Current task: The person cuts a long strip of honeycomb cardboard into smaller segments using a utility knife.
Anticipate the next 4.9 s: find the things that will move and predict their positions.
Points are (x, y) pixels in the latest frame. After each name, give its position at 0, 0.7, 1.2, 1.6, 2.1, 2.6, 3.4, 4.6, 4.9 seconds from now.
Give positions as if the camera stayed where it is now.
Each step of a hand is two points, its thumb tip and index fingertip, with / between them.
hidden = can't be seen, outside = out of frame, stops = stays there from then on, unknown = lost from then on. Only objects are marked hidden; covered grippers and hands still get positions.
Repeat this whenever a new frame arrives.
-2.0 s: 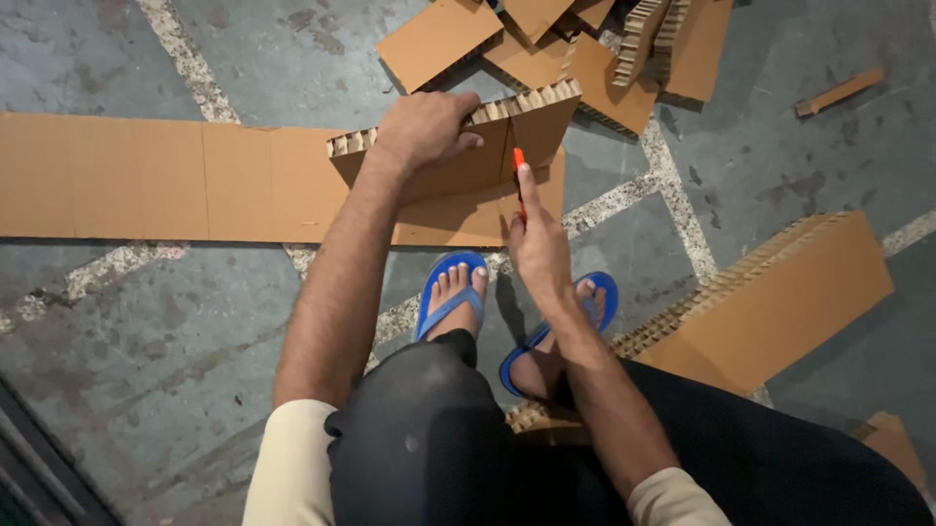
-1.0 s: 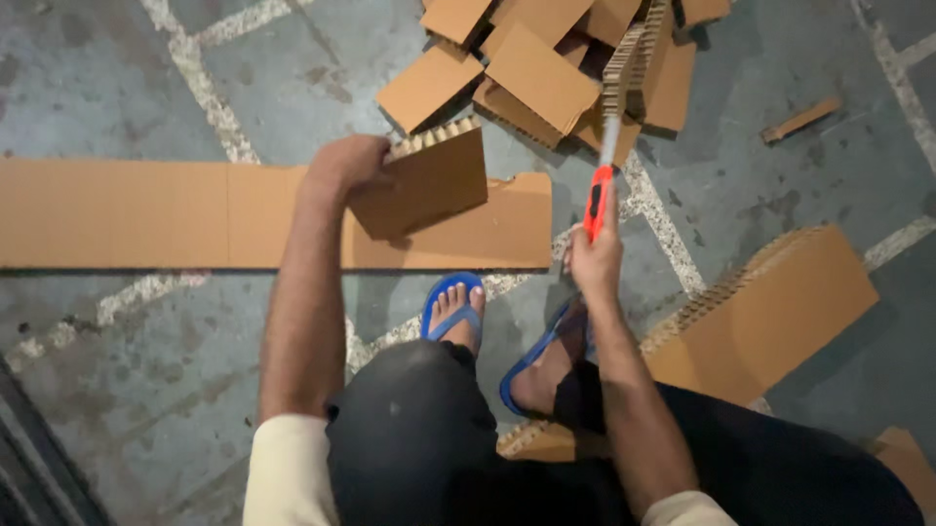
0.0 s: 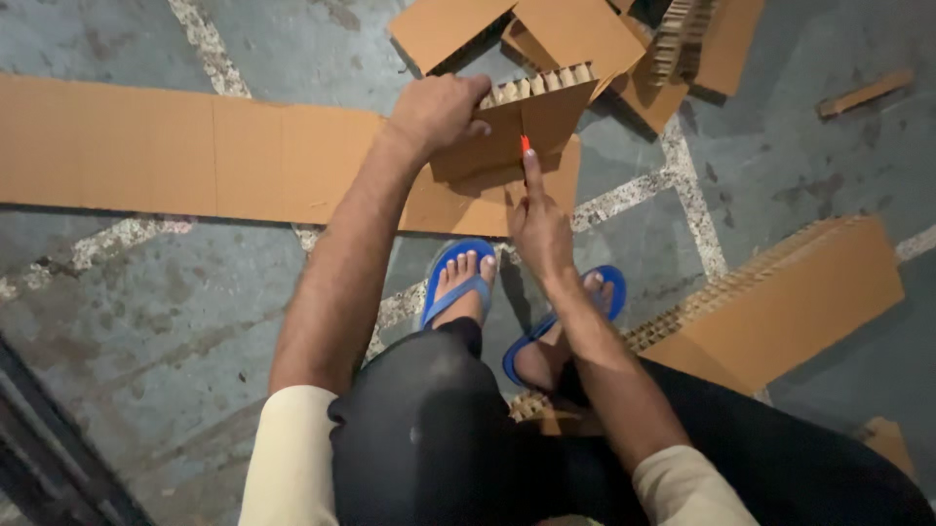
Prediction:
orange utility knife: (525, 148) (627, 170) (622, 179) (582, 169) (529, 226) (614, 12) (571, 175) (538, 222) (570, 219)
short honeycomb cardboard piece: (509, 137) (504, 142) (544, 197) (510, 226) (476, 314) (415, 273) (462, 216) (447, 185) (489, 242)
left hand: (486, 133)/(472, 103) (467, 150)/(464, 138) (514, 219)/(491, 168) (463, 235)/(456, 207) (475, 325)/(457, 280) (405, 283)/(389, 261) (444, 224)/(427, 192) (432, 185)/(413, 149) (431, 200)/(424, 204)
right hand: (523, 199)/(534, 150) (590, 209)/(596, 199) (558, 196)/(572, 179) (496, 219)/(510, 180) (499, 273)/(509, 230) (615, 38)/outside (573, 209)/(584, 167) (525, 254)/(541, 204) (556, 246)/(558, 235)

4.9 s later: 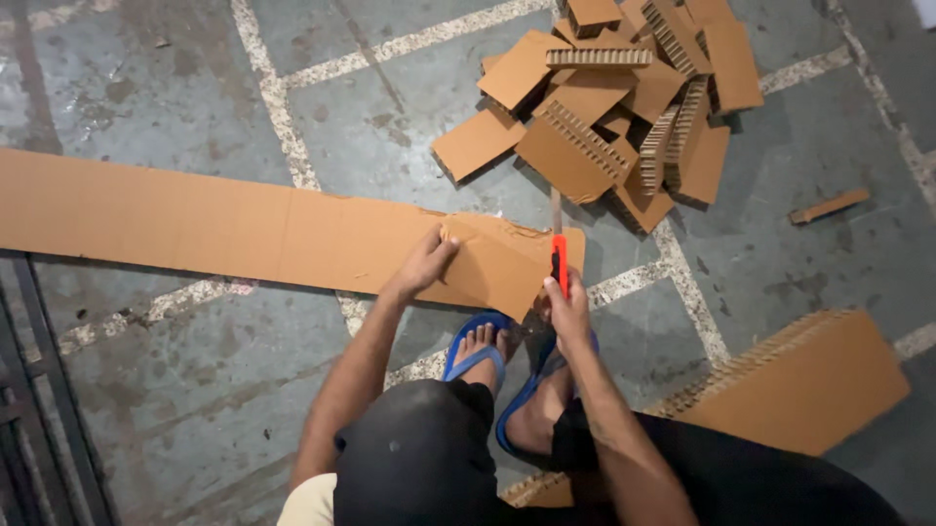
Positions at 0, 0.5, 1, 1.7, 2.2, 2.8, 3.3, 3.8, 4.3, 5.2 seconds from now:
orange utility knife: (559, 260) (568, 221) (763, 267) outside outside outside (849, 474) (447, 285) (450, 231) (531, 254)
short honeycomb cardboard piece: (494, 275) (507, 260) (504, 225) (499, 174) stops
long honeycomb cardboard strip: hidden outside outside outside (686, 522) outside outside (408, 301) (323, 258) (313, 233)
left hand: (451, 243)/(445, 248) (424, 230)/(426, 214) (444, 213)/(454, 193) (508, 186)/(513, 158) (482, 209)/(488, 174) (438, 248)/(454, 188) (556, 303)/(652, 211) (234, 252)/(237, 223) (303, 292)/(295, 245) (477, 238)/(467, 217)
right hand: (547, 280)/(550, 273) (561, 257)/(561, 252) (739, 295)/(755, 293) outside outside outside outside/(919, 505) (494, 303)/(477, 269) (470, 258)/(474, 234) (524, 300)/(539, 261)

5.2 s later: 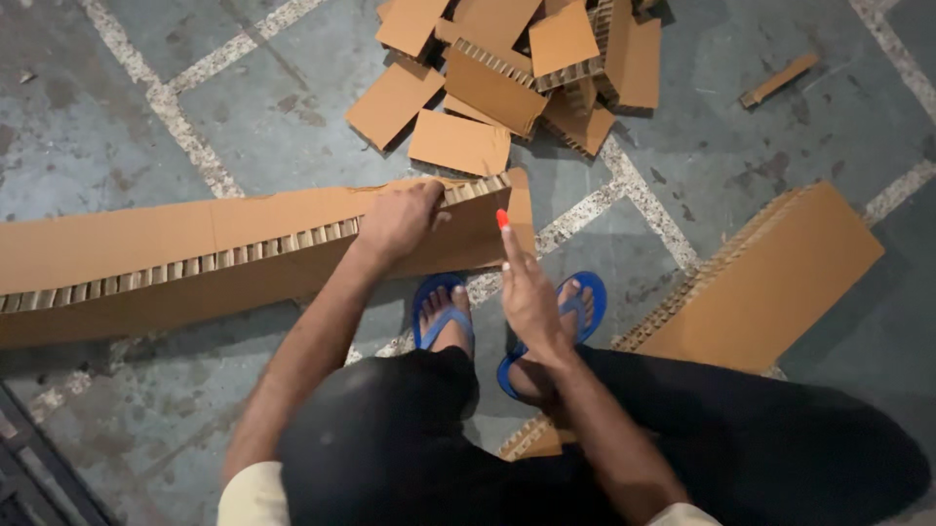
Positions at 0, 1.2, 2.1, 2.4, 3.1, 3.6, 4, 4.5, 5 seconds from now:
orange utility knife: (503, 221) (497, 245) (498, 203) (494, 198) (493, 237) (507, 200) (490, 200) (500, 257) (600, 195)
long honeycomb cardboard strip: (263, 275) (267, 261) (293, 250) (289, 248) (273, 259) (273, 263) (288, 256) (288, 268) (249, 276)
narrow cardboard offcut: hidden (511, 197) (727, 184) stops
left hand: (447, 215)/(431, 195) (449, 201)/(431, 179) (453, 194)/(435, 171) (453, 195)/(436, 171) (455, 198)/(438, 173) (450, 206)/(442, 174) (455, 200)/(437, 176) (458, 216)/(441, 185) (398, 227)/(387, 205)
right hand: (506, 268)/(512, 227) (504, 287)/(502, 241) (500, 254)/(506, 207) (499, 249)/(501, 204) (504, 278)/(502, 244) (509, 248)/(519, 202) (497, 254)/(498, 205) (507, 297)/(506, 251) (586, 236)/(610, 186)

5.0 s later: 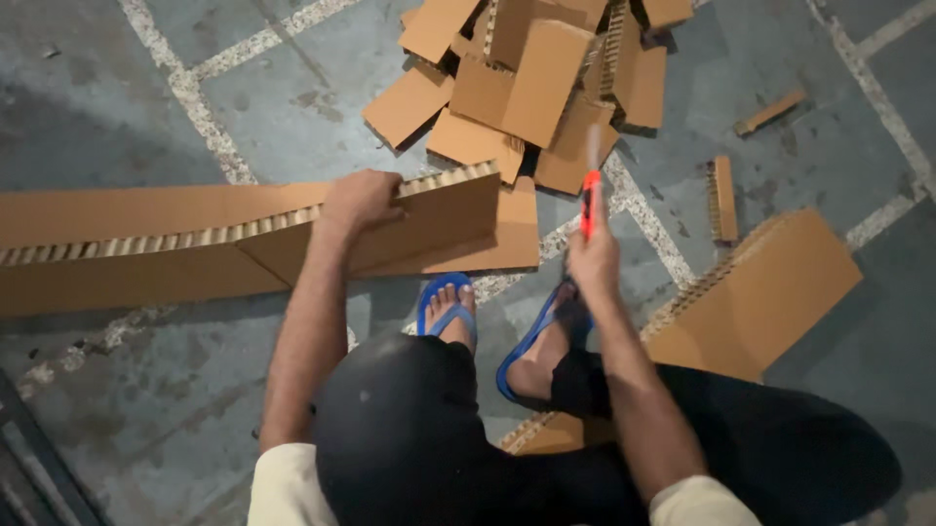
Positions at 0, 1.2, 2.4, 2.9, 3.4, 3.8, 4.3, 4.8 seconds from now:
orange utility knife: (591, 197) (489, 243) (495, 187) (510, 248) (506, 194) (500, 197) (501, 198) (500, 223)
long honeycomb cardboard strip: (256, 251) (260, 260) (298, 236) (257, 258) (302, 265) (296, 256) (303, 253) (300, 245)
left hand: (402, 215)/(393, 194) (451, 201)/(441, 170) (455, 193)/(447, 160) (442, 211)/(433, 185) (461, 198)/(446, 173) (456, 200)/(445, 173) (456, 200)/(448, 172) (460, 194)/(450, 165)
right hand: (576, 234)/(600, 189) (502, 290)/(502, 249) (494, 238)/(500, 190) (522, 264)/(523, 221) (506, 241)/(517, 193) (504, 243)/(508, 196) (506, 246)/(510, 198) (502, 264)/(505, 220)

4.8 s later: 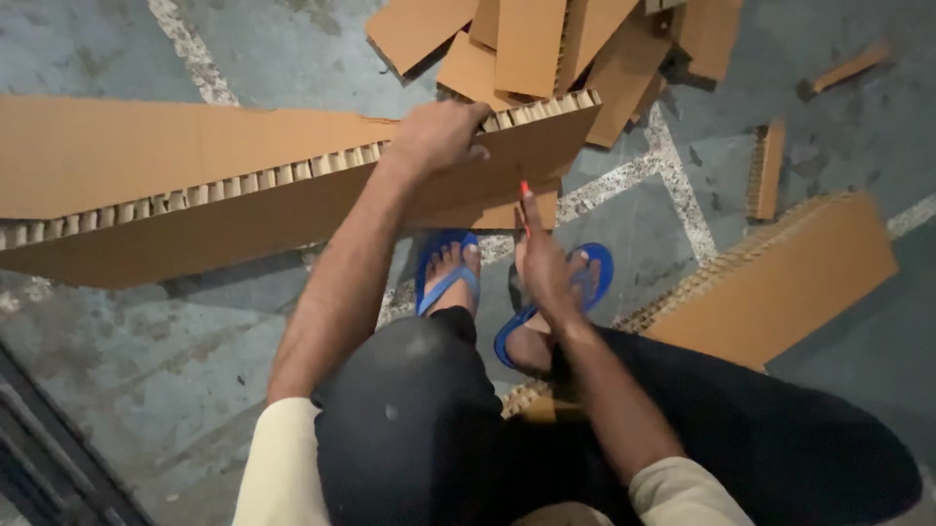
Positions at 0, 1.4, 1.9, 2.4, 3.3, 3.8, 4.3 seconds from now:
orange utility knife: (525, 191) (607, 104) (538, 187) (537, 174) (540, 169) (541, 169) (521, 206)
long honeycomb cardboard strip: (292, 205) (275, 202) (306, 195) (315, 179) (346, 191) (349, 186) (330, 192)
left hand: (485, 157)/(476, 119) (446, 167)/(438, 152) (481, 165)/(473, 128) (492, 156)/(492, 110) (484, 163)/(475, 124) (482, 161)/(477, 120) (478, 164)/(469, 128)
right hand: (522, 237)/(531, 189) (606, 155)/(621, 95) (530, 241)/(548, 192) (526, 224)/(544, 178) (533, 228)/(553, 175) (539, 226)/(553, 173) (526, 262)/(528, 218)

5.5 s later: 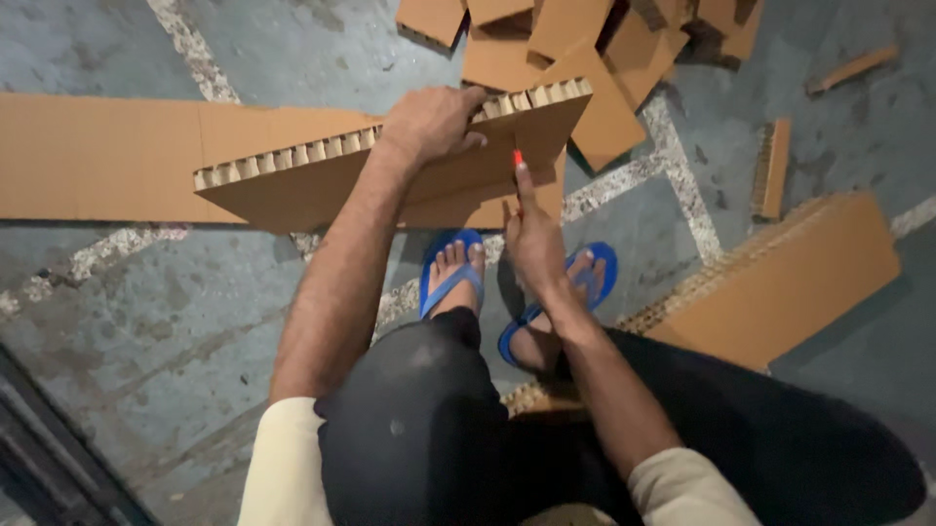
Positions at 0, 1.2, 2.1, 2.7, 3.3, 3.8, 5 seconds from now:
orange utility knife: (518, 158) (506, 160) (494, 207) (513, 166) (500, 154) (509, 217) (486, 173)
long honeycomb cardboard strip: (373, 168) (420, 167) (371, 177) (458, 149) (453, 160) (431, 164) (480, 136)
left hand: (480, 146)/(472, 108) (473, 142)/(462, 107) (469, 141)/(465, 103) (462, 148)/(453, 110) (461, 147)/(450, 112) (458, 149)/(453, 107) (454, 140)/(441, 112)
right hand: (515, 213)/(526, 164) (508, 220)/(519, 165) (505, 262)/(504, 212) (512, 220)/(525, 169) (504, 209)/(509, 156) (521, 237)/(523, 189) (492, 223)/(496, 176)

